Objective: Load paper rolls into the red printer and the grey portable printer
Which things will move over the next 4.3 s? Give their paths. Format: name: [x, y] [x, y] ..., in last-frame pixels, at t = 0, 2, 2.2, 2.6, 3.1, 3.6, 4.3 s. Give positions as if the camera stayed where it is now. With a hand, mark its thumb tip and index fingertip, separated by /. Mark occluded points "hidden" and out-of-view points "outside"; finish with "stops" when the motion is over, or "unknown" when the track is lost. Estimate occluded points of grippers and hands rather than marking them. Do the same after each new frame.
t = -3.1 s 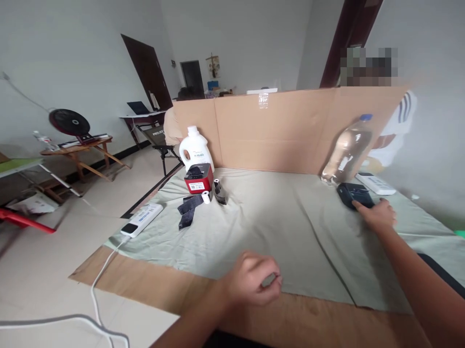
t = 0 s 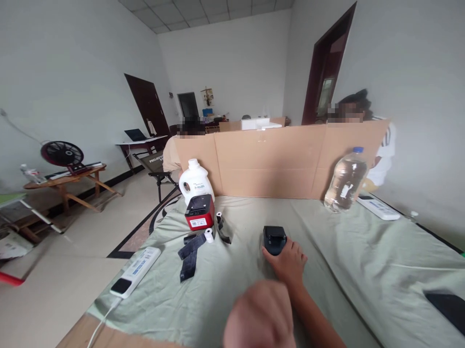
right hand: [268, 244]/[286, 239] [289, 238]/[283, 240] stops

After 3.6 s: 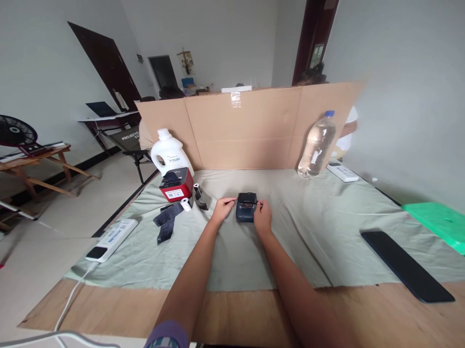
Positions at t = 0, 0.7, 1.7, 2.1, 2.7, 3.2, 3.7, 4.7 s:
grey portable printer: [246, 207] [246, 204] [246, 204] [245, 204] [245, 202] [245, 203] [244, 197] [245, 203]
thin black paper roll with curled tail: [199, 196] [199, 196] [194, 199] [180, 221] stops
small black paper roll: [196, 189] [196, 189] [196, 189] [196, 189] [199, 192] [206, 198] [218, 198] [245, 197]
left hand: [233, 202]/[238, 199] [235, 197]/[239, 191] [201, 203]/[196, 202] [178, 224]/[173, 218] [202, 185]/[197, 186] [203, 186]/[202, 180] [242, 213]/[240, 200] [252, 229]/[250, 210]
right hand: [259, 203]/[256, 204] [259, 203]/[256, 203] [258, 202]/[256, 203] [258, 202]/[256, 203] [258, 202]/[256, 203] [258, 203]/[256, 203] [241, 205]/[238, 203] [249, 195]/[245, 193]

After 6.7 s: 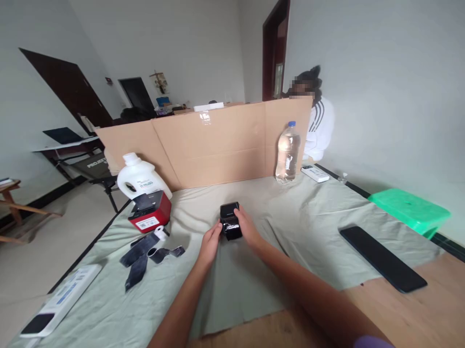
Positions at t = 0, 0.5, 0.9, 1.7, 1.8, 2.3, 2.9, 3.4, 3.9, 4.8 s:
red printer with black lid: [150, 212] [150, 212] [150, 212] [152, 210] [156, 207] [225, 223] [229, 226] [227, 228] [226, 228] [221, 230]

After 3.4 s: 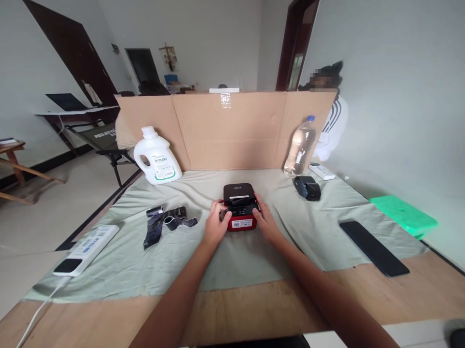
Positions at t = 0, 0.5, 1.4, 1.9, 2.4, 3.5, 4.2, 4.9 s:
paper roll with long black strip: hidden [237, 201] [233, 197] [217, 187] [220, 185] [218, 187] [204, 194] [206, 194]
left hand: [228, 212]/[228, 211] [226, 213]/[228, 208] [225, 213]/[227, 206] [193, 206]/[197, 200] [194, 202]/[197, 203] [196, 202]/[191, 197] [206, 207]/[205, 203] [210, 208]/[205, 202]
right hand: [254, 209]/[254, 194] [250, 186]/[247, 187] [237, 201]/[235, 198] [218, 188]/[217, 184] unknown

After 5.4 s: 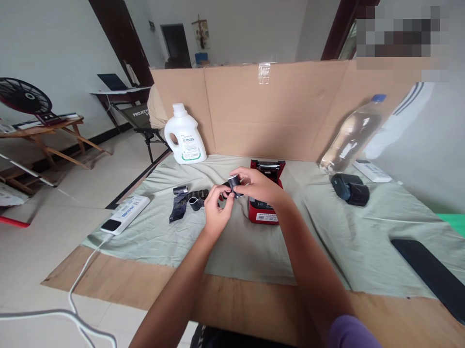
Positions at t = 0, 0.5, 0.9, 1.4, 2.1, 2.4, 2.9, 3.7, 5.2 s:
left hand: [231, 194]/[232, 193] [233, 194]/[233, 192] [234, 195]/[233, 196] [230, 194]/[229, 198] [233, 193]/[230, 198] [231, 193]/[230, 197] [233, 193]/[232, 196] [235, 191]/[229, 199] [221, 184]/[225, 181]

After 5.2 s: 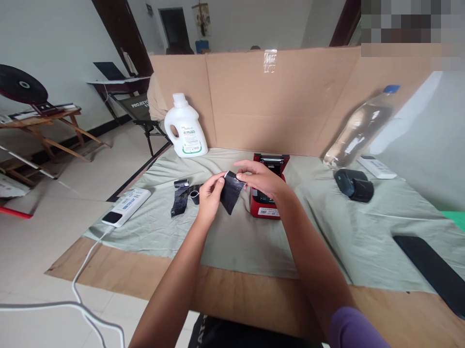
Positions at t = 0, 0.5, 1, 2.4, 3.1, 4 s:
white-ended paper roll with dark tail: [182, 183] [182, 183] [182, 183] [183, 183] [218, 130] [265, 131]
paper roll with long black strip: [233, 180] [237, 180] [219, 162] [220, 166] [220, 166] hidden
left hand: [224, 179]/[228, 175] [229, 181]/[226, 178] [210, 160]/[209, 162] [180, 188]/[180, 182] [203, 138]/[201, 135] [249, 149]/[244, 136]
right hand: [237, 177]/[232, 167] [237, 174]/[241, 172] [253, 154]/[254, 156] [253, 155]/[253, 156] [262, 153]/[258, 148] [254, 155]/[252, 158]

